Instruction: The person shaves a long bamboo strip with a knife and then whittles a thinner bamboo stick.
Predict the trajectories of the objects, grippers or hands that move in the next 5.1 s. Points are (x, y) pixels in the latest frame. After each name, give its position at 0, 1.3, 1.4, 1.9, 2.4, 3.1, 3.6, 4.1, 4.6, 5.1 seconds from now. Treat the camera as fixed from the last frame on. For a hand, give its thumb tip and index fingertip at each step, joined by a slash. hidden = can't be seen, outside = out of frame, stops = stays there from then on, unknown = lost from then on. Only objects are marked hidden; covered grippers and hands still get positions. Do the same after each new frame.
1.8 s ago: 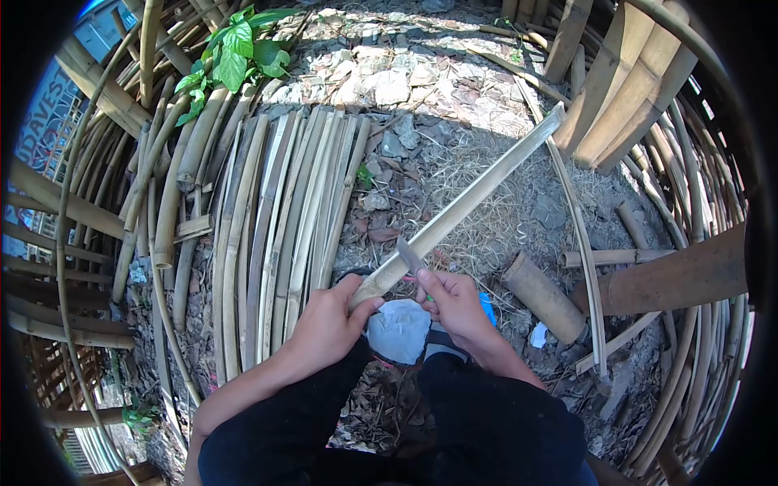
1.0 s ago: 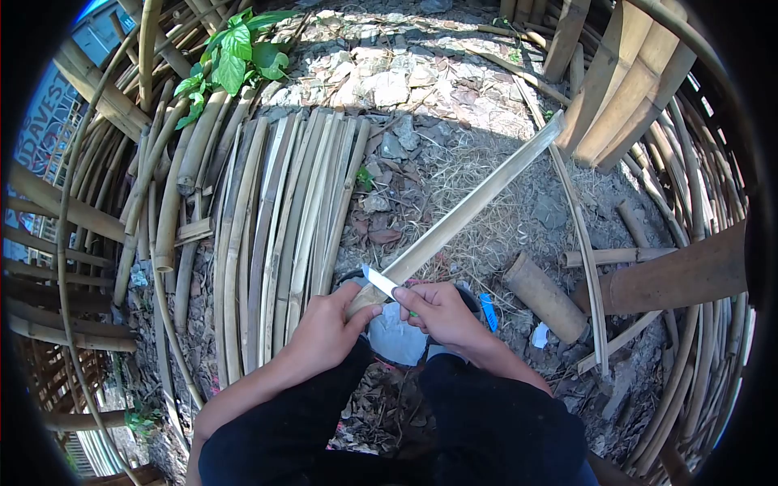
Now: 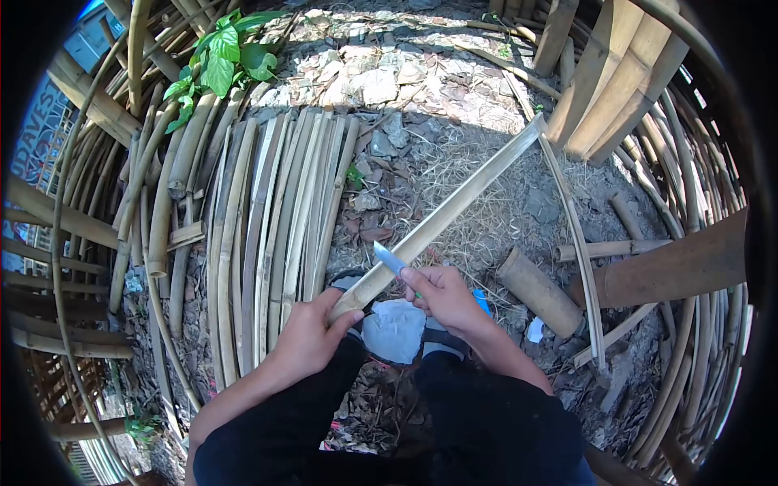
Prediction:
green-handled knife: (402, 272) (391, 296) (392, 296) (426, 273) (414, 280) (392, 303) (414, 276) (386, 306) (393, 301) (456, 243)
right hand: (404, 271)/(409, 299) (394, 293)/(401, 322) (395, 293)/(402, 322) (430, 271)/(429, 302) (416, 277)/(419, 306) (394, 301)/(402, 328) (419, 277)/(419, 304) (389, 306)/(400, 332) (396, 299)/(406, 327) (460, 241)/(459, 270)

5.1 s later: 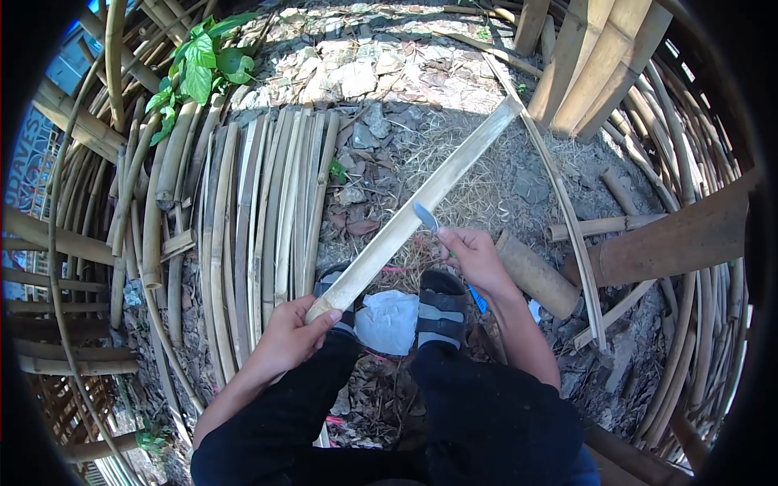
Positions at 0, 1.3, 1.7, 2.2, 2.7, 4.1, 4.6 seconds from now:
long split bamboo strip: (399, 228) (372, 252) (381, 241) (376, 242) (376, 242) (382, 251) (384, 245)
green-handled knife: (438, 230) (416, 235) (391, 260) (413, 243) (382, 264) (437, 233) (452, 213)
left hand: (339, 312)/(330, 326) (332, 297)/(316, 305) (331, 293)/(318, 300) (327, 294)/(313, 300) (324, 292)/(312, 300) (325, 302)/(311, 309) (325, 300)/(307, 311)
right hand: (441, 227)/(442, 257) (415, 237)/(415, 269) (397, 254)/(403, 285) (416, 240)/(418, 274) (385, 262)/(394, 295) (440, 226)/(439, 258) (457, 209)/(459, 240)

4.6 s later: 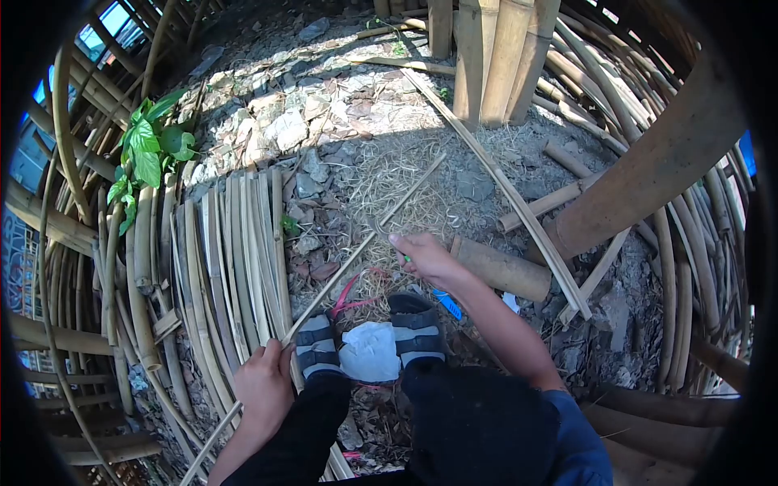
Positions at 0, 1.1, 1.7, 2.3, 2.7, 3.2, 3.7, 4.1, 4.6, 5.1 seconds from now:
green-handled knife: (389, 239) (399, 232) (393, 233) (391, 237) (411, 217) (409, 216) (416, 203) (408, 209) (432, 184) (448, 176)
left hand: (291, 347)/(278, 360) (290, 352)/(275, 365) (285, 354)/(270, 369) (284, 353)/(269, 367) (284, 353)/(270, 368) (280, 354)/(268, 367) (281, 353)/(270, 367) (279, 354)/(268, 367) (276, 355)/(263, 371) (277, 359)/(266, 373)
right hand: (392, 234)/(403, 262) (394, 225)/(406, 250) (395, 228)/(407, 254) (390, 229)/(405, 256) (403, 209)/(415, 235) (411, 206)/(423, 231) (412, 195)/(423, 221) (403, 202)/(417, 229) (430, 175)/(438, 202) (440, 174)/(448, 197)

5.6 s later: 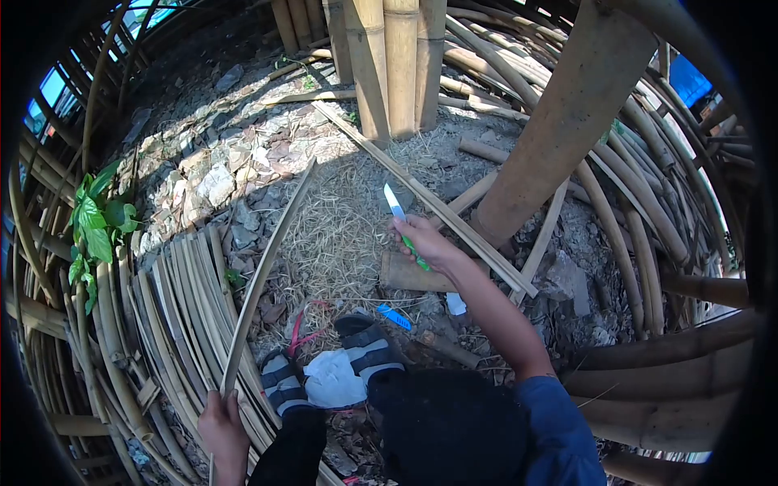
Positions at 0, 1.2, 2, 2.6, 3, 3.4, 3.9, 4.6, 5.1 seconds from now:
long split bamboo strip: (248, 310) (251, 321) (255, 321) (253, 322) (253, 325) (250, 330) (265, 316) (271, 307) (266, 302)
green-handled knife: (402, 226) (436, 259) (442, 257) (438, 269) (443, 256) (444, 262) (431, 274) (289, 355) (344, 366)
left hand: (232, 395)/(225, 411) (236, 391)/(227, 404) (240, 385)/(230, 399) (240, 387)/(231, 402) (242, 387)/(231, 401) (241, 388)/(231, 401) (255, 387)/(257, 401) (260, 371)/(268, 393) (253, 372)/(263, 393)
right hand: (399, 215)/(392, 234) (442, 250)/(438, 246) (456, 249)/(465, 261) (442, 255)/(452, 256) (447, 255)/(449, 252) (437, 259)/(440, 256) (432, 273)/(436, 274) (288, 345)/(293, 372) (342, 353)/(350, 370)

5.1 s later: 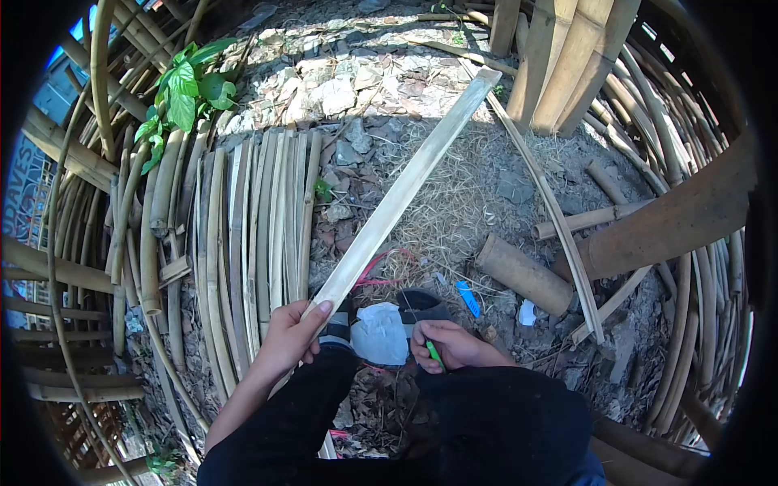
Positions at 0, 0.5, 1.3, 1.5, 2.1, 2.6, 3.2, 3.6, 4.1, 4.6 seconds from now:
long split bamboo strip: (376, 233) (377, 236) (370, 244) (382, 244) (378, 247) (377, 260) (379, 261) (376, 260) (376, 262) (371, 257)
green-handled knife: (423, 333) (392, 288) (442, 218) (403, 256) (449, 220) (466, 226) (455, 240) (464, 236) (440, 249) (453, 236)
left hand: (327, 303)/(324, 328) (335, 307)/(327, 326) (320, 308)/(303, 320) (319, 308)/(304, 318) (316, 312)/(299, 324) (314, 319)/(297, 328) (297, 321)/(293, 319) (292, 324)/(289, 321) (307, 318)/(294, 324) (298, 319)/(288, 329)
right hand: (427, 319)/(427, 339) (391, 293)/(387, 310) (445, 214)/(444, 248) (410, 251)/(417, 283) (452, 218)/(455, 249) (465, 223)/(466, 250) (458, 236)/(463, 267) (473, 229)/(473, 260) (443, 243)/(450, 277) (455, 230)/(461, 264)

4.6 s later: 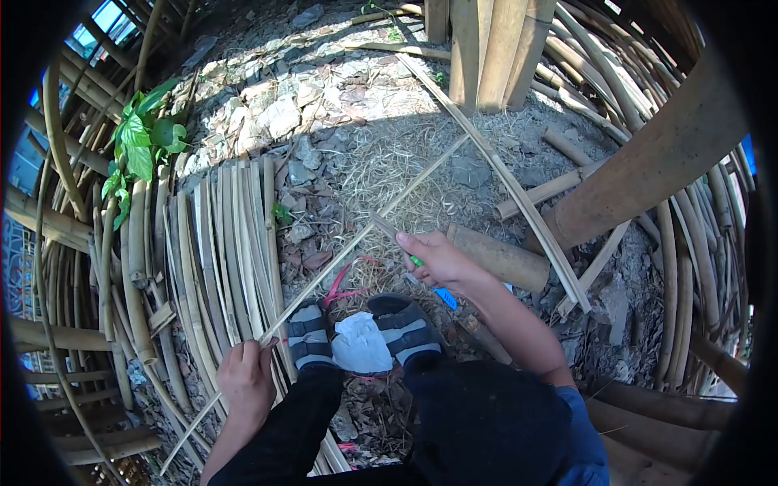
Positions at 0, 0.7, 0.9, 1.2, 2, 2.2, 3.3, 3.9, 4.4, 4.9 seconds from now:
long split bamboo strip: (323, 275) (327, 276) (325, 276) (325, 275) (328, 274) (328, 274) (328, 270) (330, 259) (321, 271) (325, 288)
green-handled knife: (399, 238) (421, 218) (398, 241) (405, 238) (446, 196) (436, 207) (465, 179) (512, 152) (378, 253) (314, 318)
left hand: (266, 346)/(258, 357) (268, 345)/(257, 355) (263, 349)/(256, 353) (263, 347)/(256, 355) (259, 353)/(253, 352) (258, 353)/(253, 352) (260, 351)/(252, 355) (262, 345)/(252, 358) (278, 336)/(264, 351) (303, 333)/(285, 347)
right hand: (399, 232)/(412, 264) (424, 213)/(434, 247) (399, 234)/(414, 268) (407, 231)/(420, 264) (447, 191)/(454, 225) (440, 198)/(451, 233) (470, 171)/(474, 205) (515, 149)/(506, 172) (383, 253)/(375, 284) (314, 311)/(336, 344)

